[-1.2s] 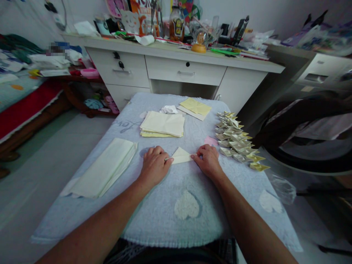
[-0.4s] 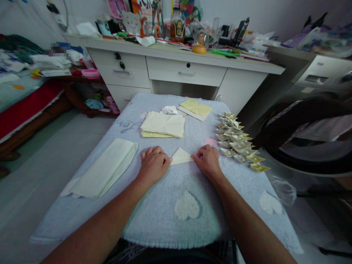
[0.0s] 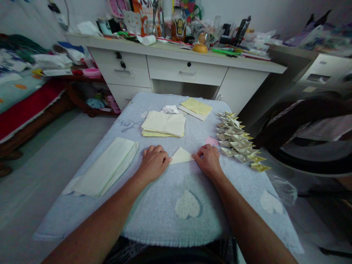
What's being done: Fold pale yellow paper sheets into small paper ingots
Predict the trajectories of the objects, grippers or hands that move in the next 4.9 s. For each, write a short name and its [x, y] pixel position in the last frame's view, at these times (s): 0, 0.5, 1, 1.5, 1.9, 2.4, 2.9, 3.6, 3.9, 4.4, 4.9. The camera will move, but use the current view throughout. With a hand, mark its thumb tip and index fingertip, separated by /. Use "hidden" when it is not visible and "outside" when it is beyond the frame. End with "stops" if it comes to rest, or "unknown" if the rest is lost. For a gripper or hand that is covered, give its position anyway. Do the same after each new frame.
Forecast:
left hand: [170, 159]/[166, 163] [169, 160]/[170, 158] [174, 163]/[183, 162] [169, 161]/[179, 157] [171, 161]/[178, 155] [166, 162]/[177, 155] [164, 162]/[177, 156] [172, 158]/[174, 157] [173, 162]/[172, 162] [163, 159]/[169, 155] [176, 160]/[172, 151]
right hand: [194, 154]/[197, 158] [194, 155]/[197, 158] [193, 157]/[189, 156] [179, 160]/[185, 157] [173, 160]/[184, 155] [189, 158]/[195, 153] [199, 156]/[200, 151] [185, 166]/[182, 161] [185, 166]/[183, 161] [185, 160]/[184, 161] [189, 152]/[189, 155]

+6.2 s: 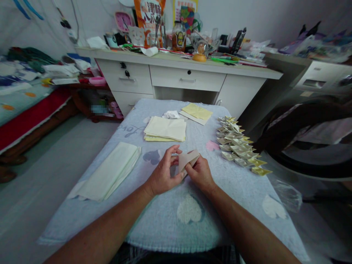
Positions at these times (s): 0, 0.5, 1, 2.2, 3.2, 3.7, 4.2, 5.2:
pale yellow folded paper piece: [187, 160] [182, 164] [184, 171] [188, 173] [184, 173] [180, 168] [181, 164] [176, 159]
left hand: [182, 174]/[179, 147] [176, 154]/[181, 155] [180, 159]/[183, 161] [182, 162]/[186, 164] [181, 162]/[181, 164] [177, 157]/[177, 161] [183, 167]/[178, 153] [180, 163]/[175, 148]
right hand: [186, 164]/[186, 160] [185, 168]/[180, 165] [181, 165]/[180, 167] [182, 166]/[186, 165] [184, 166]/[184, 166] [190, 163]/[186, 162] [188, 159]/[190, 163] [184, 167]/[181, 160]

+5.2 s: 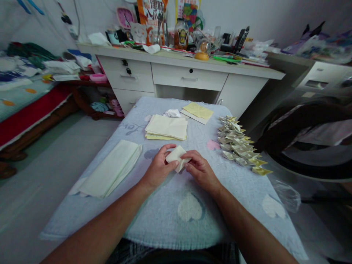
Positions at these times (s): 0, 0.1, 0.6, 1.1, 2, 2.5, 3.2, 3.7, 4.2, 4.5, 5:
pale yellow folded paper piece: [178, 157] [178, 157] [181, 155] [181, 157] [180, 157] [179, 158] [181, 157] [184, 162] [184, 166] [181, 166] [180, 169]
left hand: [181, 162]/[176, 146] [181, 163]/[176, 146] [184, 164]/[178, 149] [184, 167]/[179, 150] [183, 166]/[178, 147] [183, 167]/[172, 141] [181, 165]/[177, 154] [179, 163]/[177, 162] [175, 167]/[178, 166] [175, 158]/[175, 154] [180, 160]/[180, 153]
right hand: [185, 165]/[182, 159] [183, 167]/[181, 164] [185, 165]/[185, 164] [184, 168]/[184, 169] [186, 163]/[187, 153] [185, 164]/[187, 153] [184, 165]/[187, 159] [191, 163]/[189, 155] [190, 159]/[189, 155] [186, 161]/[189, 161] [182, 168]/[185, 164]

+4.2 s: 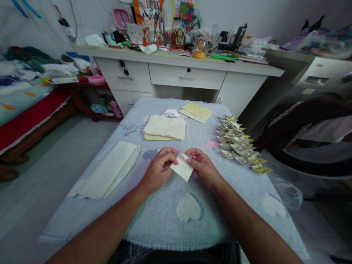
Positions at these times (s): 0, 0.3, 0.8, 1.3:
left hand: [174, 167]/[177, 167] [173, 159]/[173, 154] [179, 160]/[178, 154] [180, 162]/[177, 151]
right hand: [188, 159]/[187, 155] [184, 161]/[187, 161] [181, 168]/[183, 164] [183, 166]/[184, 167]

